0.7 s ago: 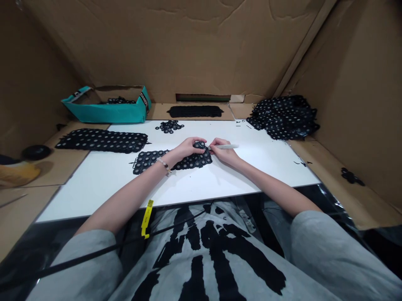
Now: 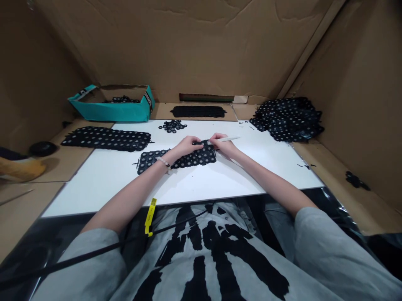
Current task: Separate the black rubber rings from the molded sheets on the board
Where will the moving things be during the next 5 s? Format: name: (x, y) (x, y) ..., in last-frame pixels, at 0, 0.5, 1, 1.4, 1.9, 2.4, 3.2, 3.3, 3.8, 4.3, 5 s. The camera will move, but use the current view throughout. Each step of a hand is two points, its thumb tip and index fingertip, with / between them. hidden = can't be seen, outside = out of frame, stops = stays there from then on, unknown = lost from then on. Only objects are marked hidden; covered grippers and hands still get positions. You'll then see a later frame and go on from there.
left hand: (205, 147)/(202, 148) (206, 150)/(204, 150) (207, 152)/(208, 142) (206, 151)/(208, 142) (206, 152)/(208, 142) (204, 149)/(202, 149) (205, 155)/(203, 149) (205, 155)/(204, 147) (204, 153)/(204, 145) (203, 151)/(200, 151) (201, 156)/(202, 149)
right hand: (209, 141)/(212, 143) (209, 142)/(210, 146) (211, 147)/(213, 149) (211, 146)/(213, 148) (209, 146)/(212, 149) (210, 141)/(213, 145) (211, 146)/(214, 149) (211, 148)/(213, 151) stops

